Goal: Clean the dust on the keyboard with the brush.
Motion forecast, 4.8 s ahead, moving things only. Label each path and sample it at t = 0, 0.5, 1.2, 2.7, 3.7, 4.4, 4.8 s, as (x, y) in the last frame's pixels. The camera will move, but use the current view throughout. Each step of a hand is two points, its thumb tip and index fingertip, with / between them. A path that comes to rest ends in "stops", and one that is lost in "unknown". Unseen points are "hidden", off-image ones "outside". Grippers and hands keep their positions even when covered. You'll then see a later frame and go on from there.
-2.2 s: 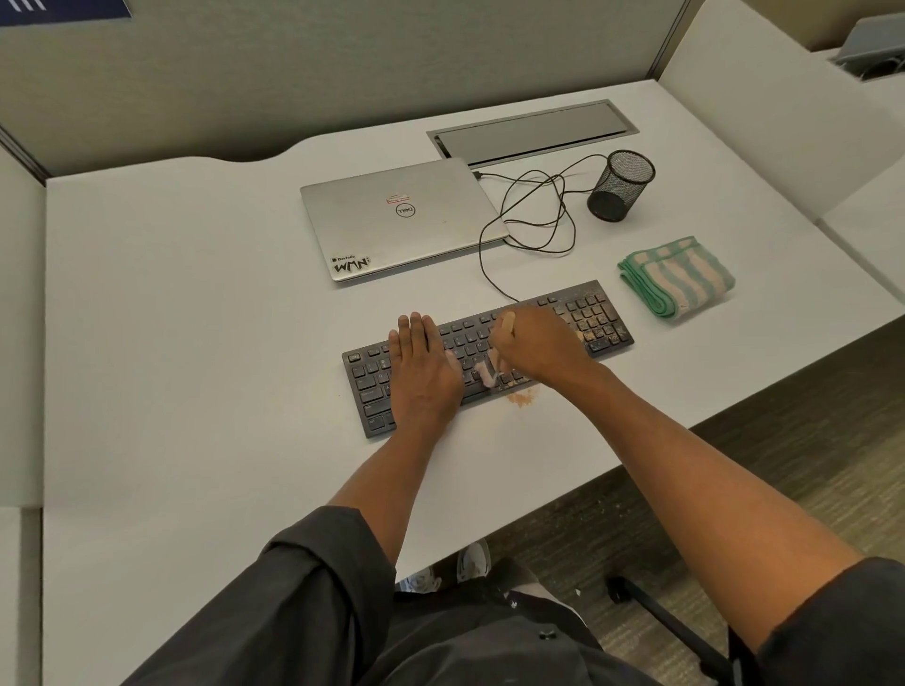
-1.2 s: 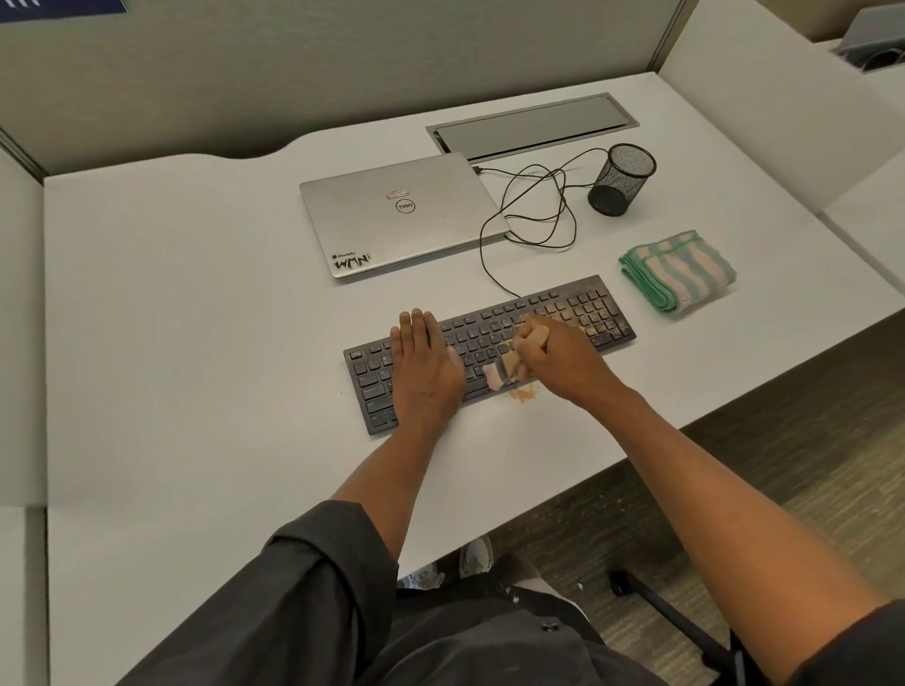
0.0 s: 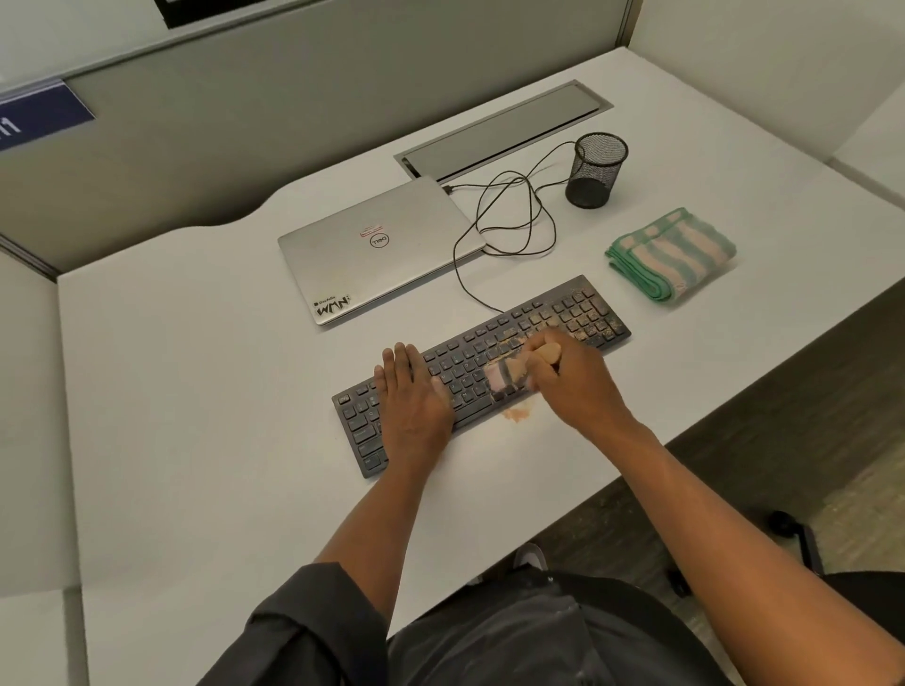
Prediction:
small wooden-handled paintbrush: (518, 368) (503, 365) (516, 357) (496, 328) (512, 314) (501, 293) (497, 305)
right hand: (528, 356)/(525, 363) (506, 341)/(506, 352) (514, 320)/(513, 332) (500, 299)/(496, 311) (516, 282)/(516, 295) (511, 271)/(506, 282) (508, 282)/(502, 295)

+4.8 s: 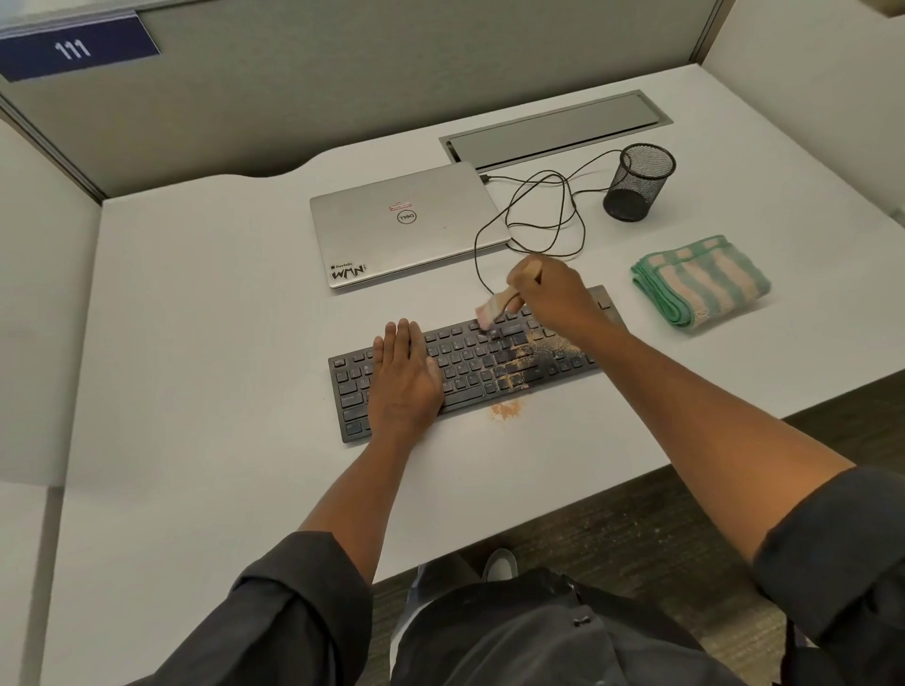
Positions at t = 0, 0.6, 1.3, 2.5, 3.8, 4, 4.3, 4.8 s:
small wooden-handled paintbrush: (505, 297) (509, 344) (493, 320) (484, 329) (510, 352) (514, 349) (518, 360) (530, 360)
right hand: (520, 275)/(512, 287) (510, 305)/(514, 323) (495, 288)/(498, 307) (490, 307)/(492, 327) (518, 320)/(520, 347) (521, 314)/(522, 338) (522, 323)/(527, 352) (534, 323)/(540, 355)

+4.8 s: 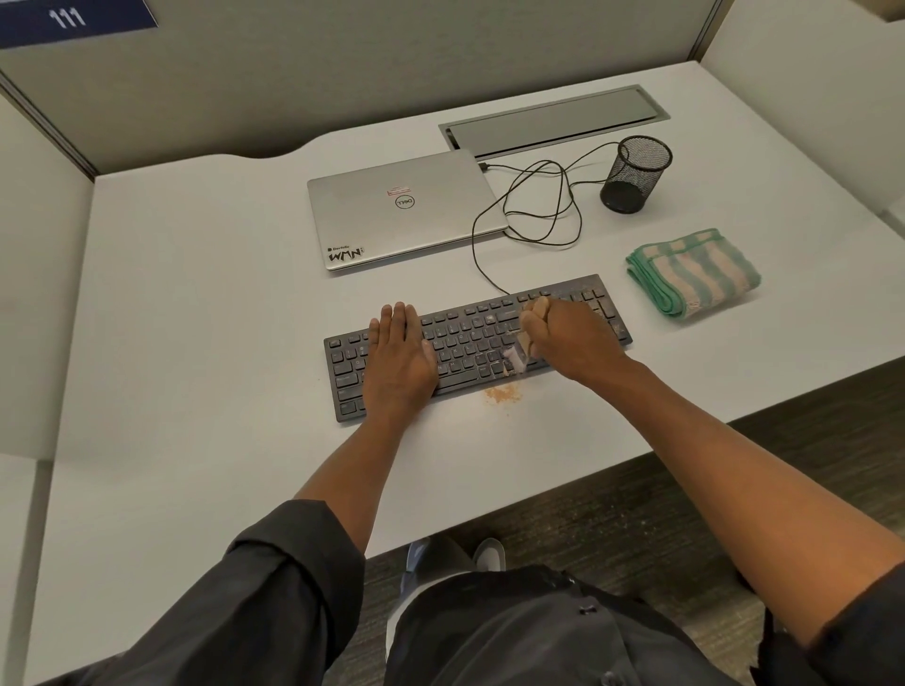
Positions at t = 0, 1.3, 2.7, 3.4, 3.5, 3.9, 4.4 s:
small wooden-handled paintbrush: (525, 344) (483, 367) (498, 375) (509, 374) (494, 391) (499, 388) (518, 376)
right hand: (530, 307)/(535, 339) (496, 389)/(479, 369) (494, 389)/(492, 375) (499, 393)/(498, 379) (490, 405)/(488, 392) (498, 403)/(496, 390) (522, 395)/(515, 381)

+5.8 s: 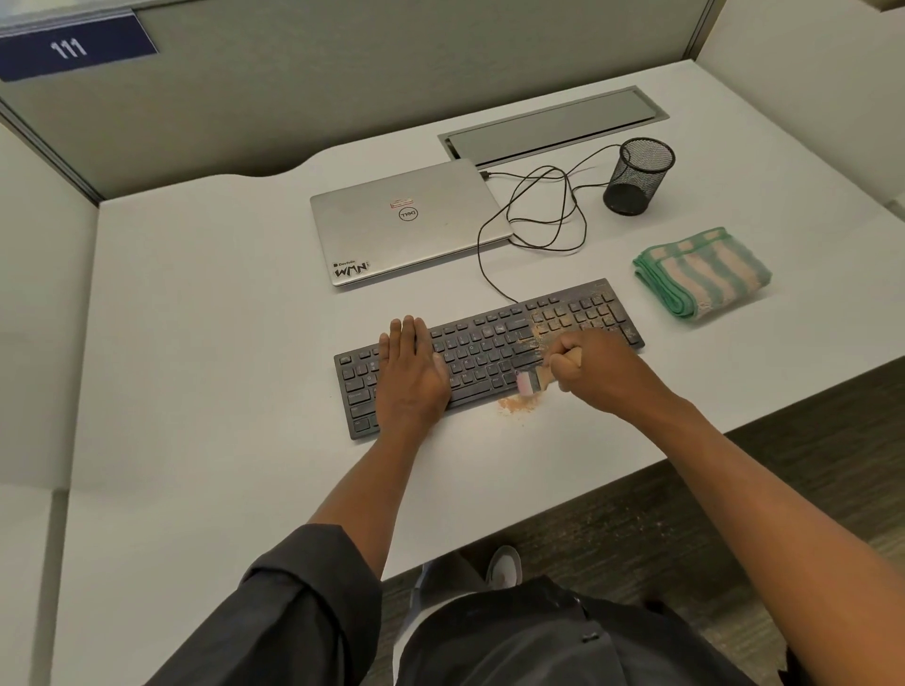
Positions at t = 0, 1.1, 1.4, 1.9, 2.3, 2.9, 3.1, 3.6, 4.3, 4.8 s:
small wooden-handled paintbrush: (546, 375) (517, 356) (540, 348) (527, 352) (533, 355) (515, 356) (553, 338) (546, 336) (527, 303) (534, 310)
right hand: (557, 353)/(550, 364) (530, 342)/(525, 346) (545, 330)/(539, 337) (524, 350)/(533, 351) (523, 356)/(538, 357) (510, 357)/(524, 357) (546, 336)/(559, 339) (542, 320)/(555, 334) (542, 278)/(535, 297) (551, 295)/(543, 313)

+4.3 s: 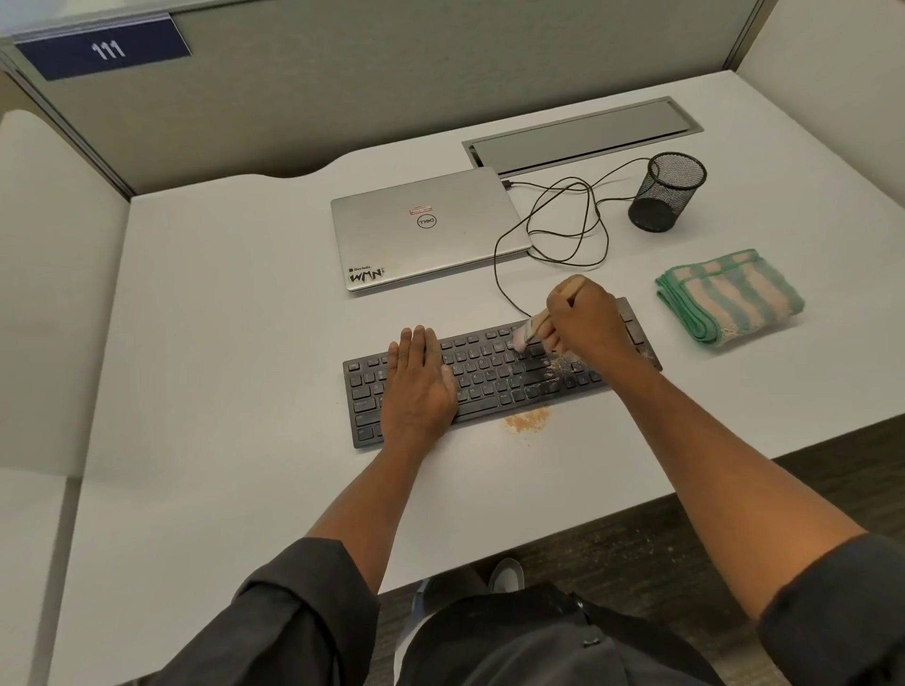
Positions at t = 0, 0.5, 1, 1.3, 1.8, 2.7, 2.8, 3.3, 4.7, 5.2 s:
small wooden-handled paintbrush: (540, 321) (546, 329) (530, 351) (516, 334) (527, 368) (543, 383) (534, 374) (544, 388) (535, 380) (524, 404)
right hand: (557, 296)/(548, 316) (565, 315)/(555, 333) (545, 322)/(540, 336) (534, 320)/(527, 330) (543, 343)/(536, 362) (558, 361)/(547, 367) (551, 361)/(540, 367) (564, 374)/(552, 382) (542, 390)/(525, 387) (545, 434)/(522, 411)

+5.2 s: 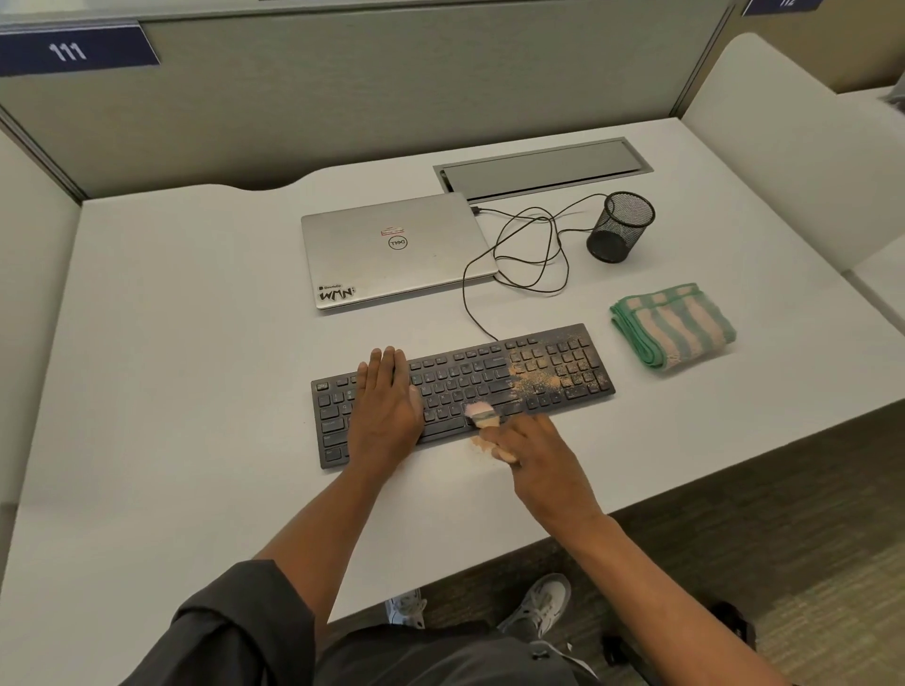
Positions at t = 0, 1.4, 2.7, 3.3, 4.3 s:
small wooden-handled paintbrush: (489, 426) (457, 425) (441, 380) (484, 369) (544, 358)
left hand: (411, 387)/(396, 354) (412, 387)/(396, 353) (446, 400)/(396, 351) (428, 383)/(399, 348) (465, 365)/(443, 334)
right hand: (509, 455)/(488, 432) (475, 451)/(457, 434) (464, 374)/(447, 375) (506, 352)/(497, 355) (555, 322)/(546, 332)

